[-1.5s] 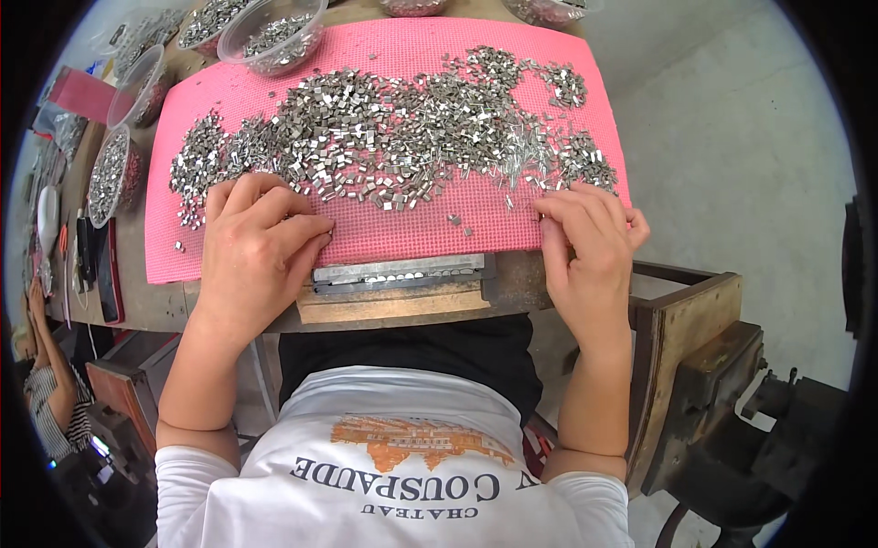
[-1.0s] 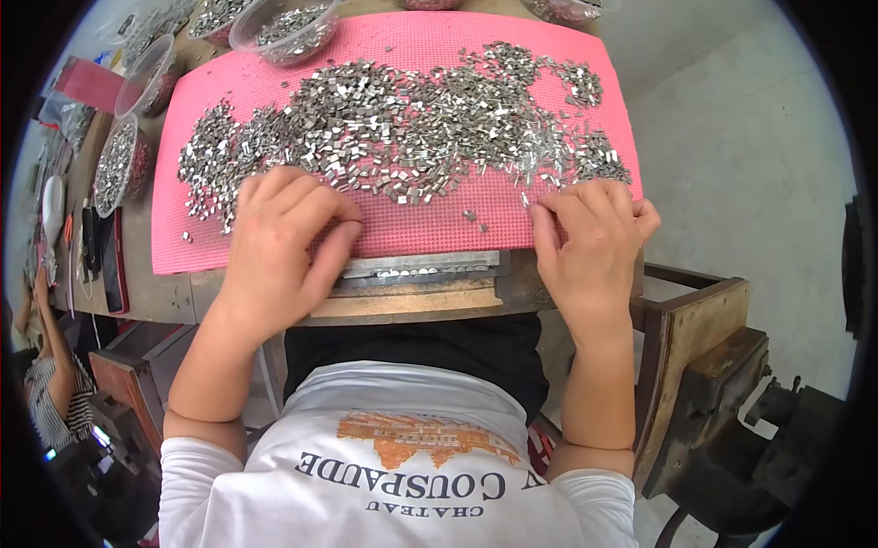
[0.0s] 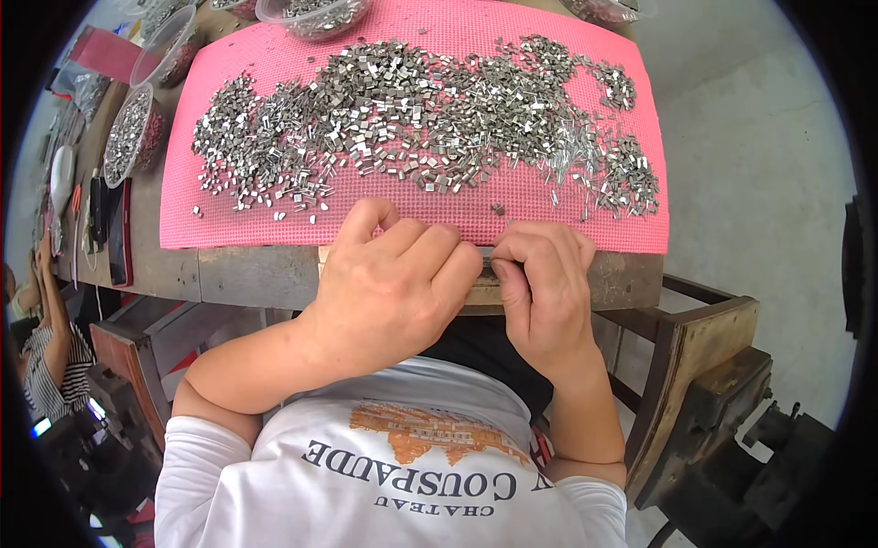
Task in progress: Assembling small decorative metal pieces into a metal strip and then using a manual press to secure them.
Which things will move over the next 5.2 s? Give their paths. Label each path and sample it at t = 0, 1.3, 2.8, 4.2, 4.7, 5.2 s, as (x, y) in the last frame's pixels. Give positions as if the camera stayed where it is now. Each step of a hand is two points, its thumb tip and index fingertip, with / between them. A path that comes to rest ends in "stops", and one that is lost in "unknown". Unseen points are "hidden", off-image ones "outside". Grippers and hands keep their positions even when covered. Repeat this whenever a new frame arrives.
hinged metal jig: (486, 263) (486, 263) (486, 263) hidden (484, 267) (494, 434)
decorative metal strip: (434, 265) (434, 265) (434, 265) hidden (479, 260) hidden
left hand: (439, 273)/(455, 259) (513, 178)/(521, 172) (492, 194)/(493, 185) (444, 270)/(463, 256) (441, 274)/(471, 231) (454, 399)/(506, 405)
right hand: (493, 267)/(498, 254) (551, 204)/(555, 198) (493, 263)/(501, 256) (493, 275)/(493, 254) (502, 305)/(538, 253) (505, 393)/(472, 377)

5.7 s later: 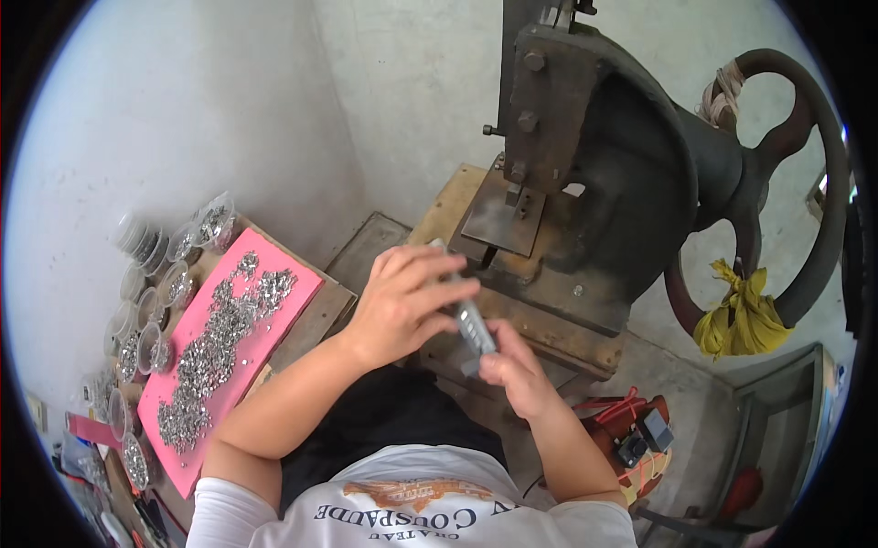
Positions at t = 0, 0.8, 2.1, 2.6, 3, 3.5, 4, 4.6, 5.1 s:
hinged metal jig: (465, 315) (512, 214) (515, 205) (541, 191) (498, 191) (513, 191) (413, 389) (220, 391) (275, 387)
press handwheel with yellow rag: (761, 192) (761, 192) hidden (762, 238) (807, 233) (756, 215) (686, 203) stops
decorative metal strip: hidden hidden hidden hidden hidden hidden hidden (213, 391) (267, 386)
left hand: (450, 330)/(471, 290) (491, 253)/(501, 231) (518, 229)/(493, 171) (541, 231)/(510, 162) (529, 211)/(472, 149) (520, 219)/(481, 172) (399, 397)/(416, 355) (261, 409)/(218, 372) (240, 444)/(213, 416)
right hand: (481, 356)/(468, 333) (618, 305)/(643, 279) unknown

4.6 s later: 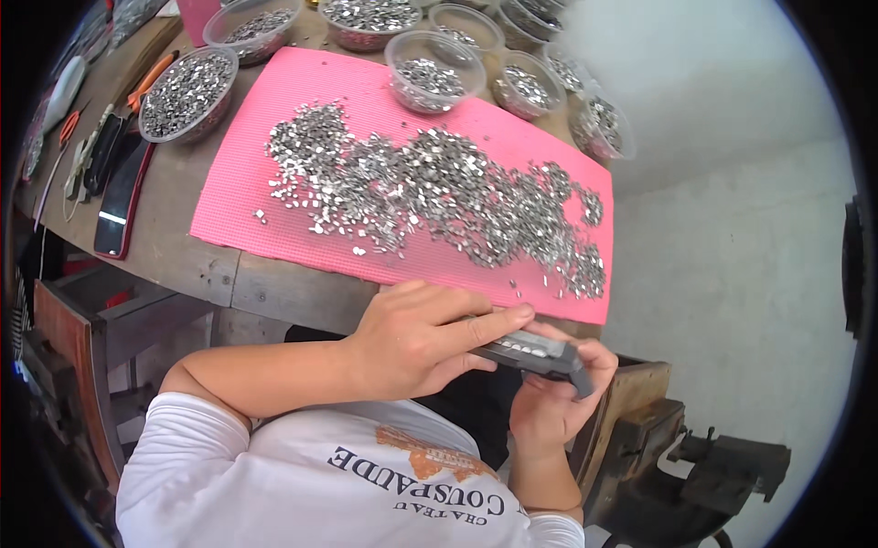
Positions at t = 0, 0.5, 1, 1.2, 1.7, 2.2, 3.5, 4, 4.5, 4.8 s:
hinged metal jig: (519, 352) (468, 319) (437, 303) (449, 309) (449, 309) (460, 307) stops
decorative metal strip: (519, 348) (468, 313) (452, 301) (452, 301) (461, 307) (526, 260) hidden hidden hidden hidden
left hand: (477, 366)/(526, 314) (394, 352)/(409, 291) (219, 263)/(203, 224) (363, 292)/(370, 255) (419, 297)/(462, 278) (426, 297)/(454, 263) unknown
right hand: (558, 385)/(576, 346) (533, 341)/(531, 338) (511, 322)/(522, 321) (512, 322)/(528, 314) (484, 316)/(489, 300) (551, 274)/(551, 267) unknown

